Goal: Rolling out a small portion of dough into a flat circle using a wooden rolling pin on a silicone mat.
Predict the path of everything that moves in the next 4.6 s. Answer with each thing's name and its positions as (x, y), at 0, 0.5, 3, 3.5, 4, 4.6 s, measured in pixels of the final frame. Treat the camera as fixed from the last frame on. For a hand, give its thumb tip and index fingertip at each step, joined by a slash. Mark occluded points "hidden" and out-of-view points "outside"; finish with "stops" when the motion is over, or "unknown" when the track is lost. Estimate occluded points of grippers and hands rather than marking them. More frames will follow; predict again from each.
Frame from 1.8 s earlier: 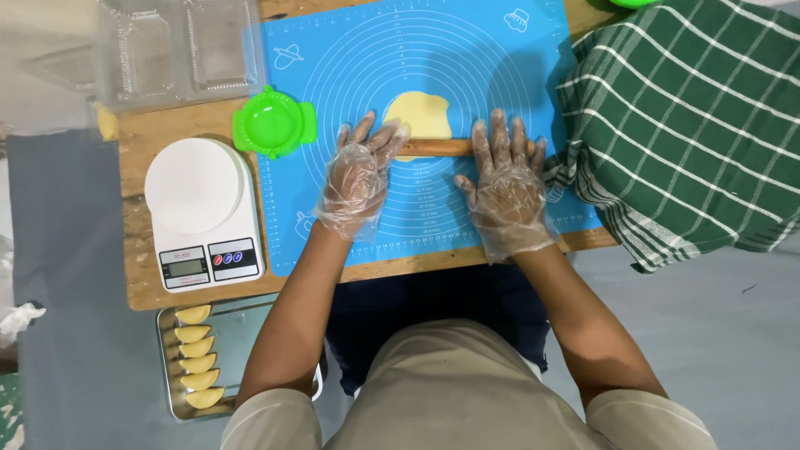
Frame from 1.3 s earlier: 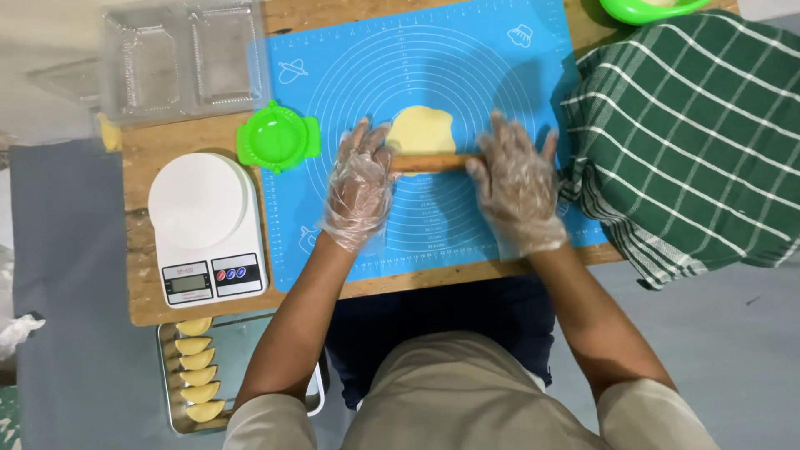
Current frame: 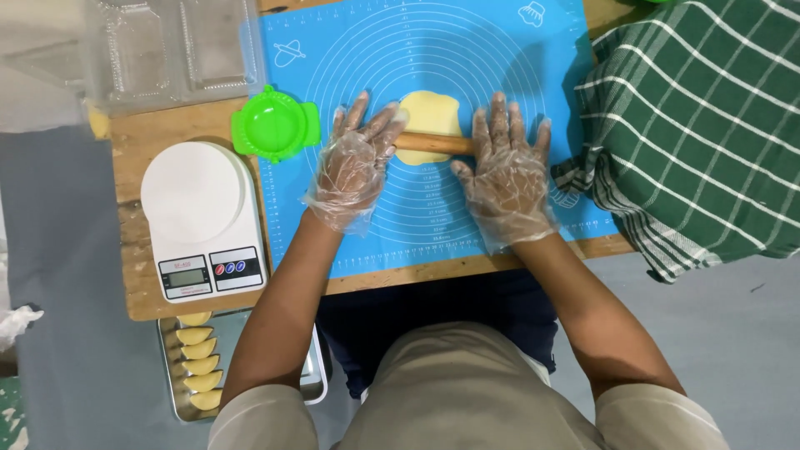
wooden rolling pin: (448, 145) (451, 163) (405, 105) (413, 94) (443, 145) (445, 106)
left hand: (389, 147)/(405, 118) (384, 166)/(401, 143) (353, 84)/(333, 44) (388, 111)/(367, 97) (413, 146)/(407, 133) (420, 56)/(403, 12)
right hand: (451, 163)/(479, 112) (447, 205)/(477, 150) (409, 55)/(419, 3) (423, 20)/outside (464, 114)/(479, 77) (460, 48)/outside

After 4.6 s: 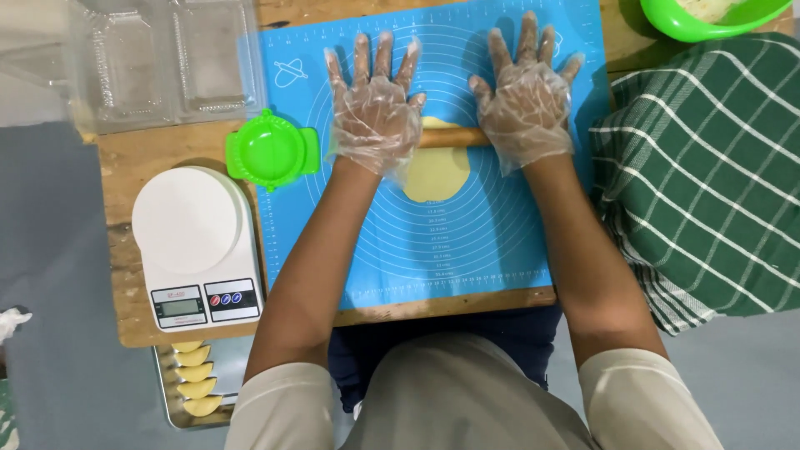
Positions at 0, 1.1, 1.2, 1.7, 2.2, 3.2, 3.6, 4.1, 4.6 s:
wooden rolling pin: (455, 136) (455, 113) (454, 114) (437, 161) (421, 136) (433, 116) (446, 172) (446, 137) (457, 168)
left hand: (430, 85)/(415, 37) (418, 127)/(412, 78) (408, 132)/(398, 107) (404, 180)/(384, 156) (367, 106)/(346, 65) (393, 139)/(376, 116) (412, 185)/(394, 164) (415, 110)/(399, 59) (440, 182)/(425, 130)
right hand: (473, 79)/(496, 26) outside/(519, 13) (510, 2)/(518, 17) (462, 126)/(467, 79) (435, 80)/(451, 26) (461, 43)/(475, 19) (468, 141)/(483, 102) (447, 81)/(460, 30) (469, 134)/(468, 85)

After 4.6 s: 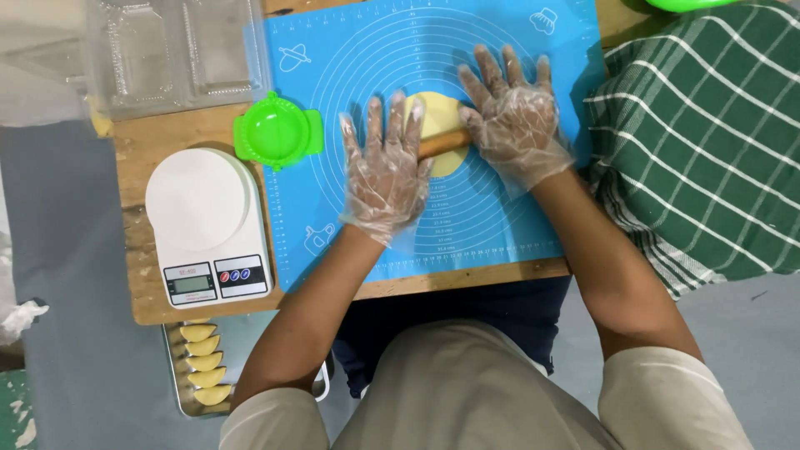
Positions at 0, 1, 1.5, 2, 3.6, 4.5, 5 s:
wooden rolling pin: (452, 140) (460, 170) (448, 138) (452, 166) (461, 134) (467, 177) (447, 145)
left hand: (436, 153)/(419, 100) (416, 186)/(417, 152) (407, 141)/(401, 106) (396, 178)/(397, 143) (431, 130)/(419, 84) (411, 183)/(413, 152) (402, 142)/(383, 105)
right hand: (463, 107)/(461, 60) (484, 174)/(490, 132) (473, 109)/(485, 71) (468, 180)/(481, 130) (478, 104)/(476, 59) (484, 201)/(501, 153) (458, 138)/(467, 90)

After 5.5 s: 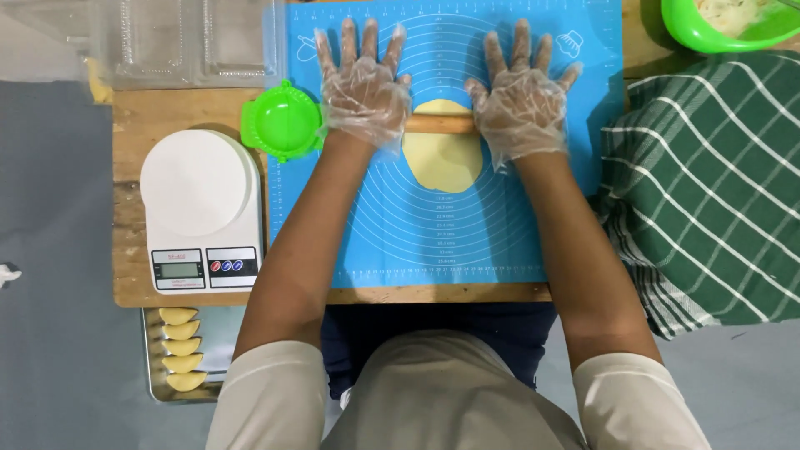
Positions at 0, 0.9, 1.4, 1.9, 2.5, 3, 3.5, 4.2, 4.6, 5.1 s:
wooden rolling pin: (452, 124) (462, 107) (469, 149) (480, 154) (493, 122) (490, 113) (481, 110) (458, 148) (452, 128) (443, 100)
left hand: (415, 71)/(398, 20) (382, 84)/(395, 78) (439, 142)/(442, 96) (457, 117)/(462, 66) (472, 64)/(471, 9) (475, 41)/outside (431, 101)/(429, 82) (401, 176)/(393, 140) (398, 101)/(376, 61) (374, 55)/(359, 8)
right hand: (469, 81)/(492, 30) (491, 35)/(518, 5) (495, 125)/(513, 84) (504, 129)/(530, 85) (515, 76)/(543, 34) (510, 78)/(534, 45) (521, 68)/(548, 47) (470, 111)/(484, 67) (458, 73)/(477, 26) (445, 26)/outside

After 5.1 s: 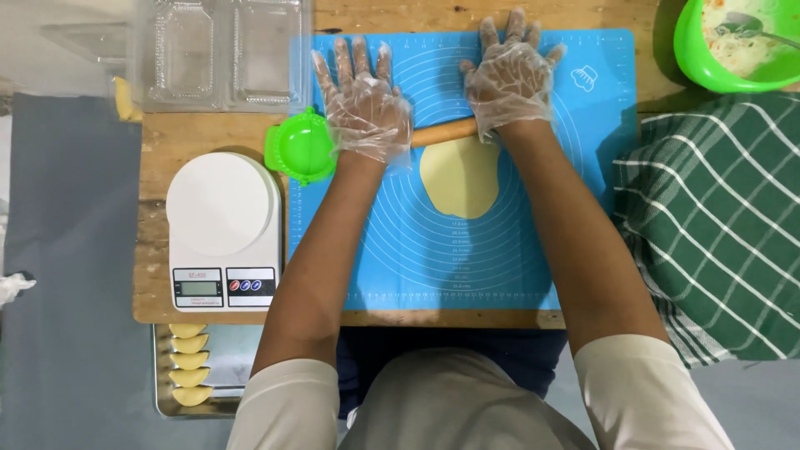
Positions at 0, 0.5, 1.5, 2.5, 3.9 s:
wooden rolling pin: (460, 127) (466, 118) (498, 163) (499, 204) (471, 194)
left hand: (395, 84)/(382, 40) (436, 135)/(418, 115) (477, 126)/(469, 71) (465, 212)/(477, 168) (431, 149)/(439, 107)
right hand: (464, 59)/(491, 15) (483, 23)/(509, 0) (509, 102)/(537, 63) (508, 189)/(527, 148) (489, 192)/(519, 155)

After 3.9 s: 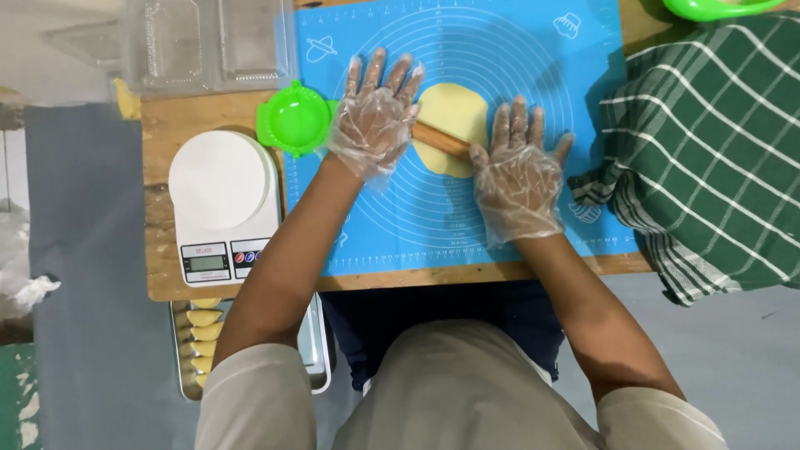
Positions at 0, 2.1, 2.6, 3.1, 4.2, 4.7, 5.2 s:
wooden rolling pin: (460, 149) (466, 139) (473, 169) (482, 129) (564, 102) stops
flat piece of yellow dough: (450, 129) (450, 129) (450, 129) (450, 129) (450, 137) (458, 145) (461, 122)
left hand: (417, 108)/(422, 65) (418, 105)/(417, 60) (397, 179)/(405, 141) (422, 117)/(418, 65) (453, 97)/(447, 97) (463, 114)/(464, 107) (429, 100)/(432, 90)
right hand: (476, 142)/(505, 105) (476, 134)/(504, 88) (471, 205)/(491, 154) (519, 176)/(519, 141) (539, 132)/(542, 106) (468, 160)/(489, 124) (488, 124)/(491, 118)

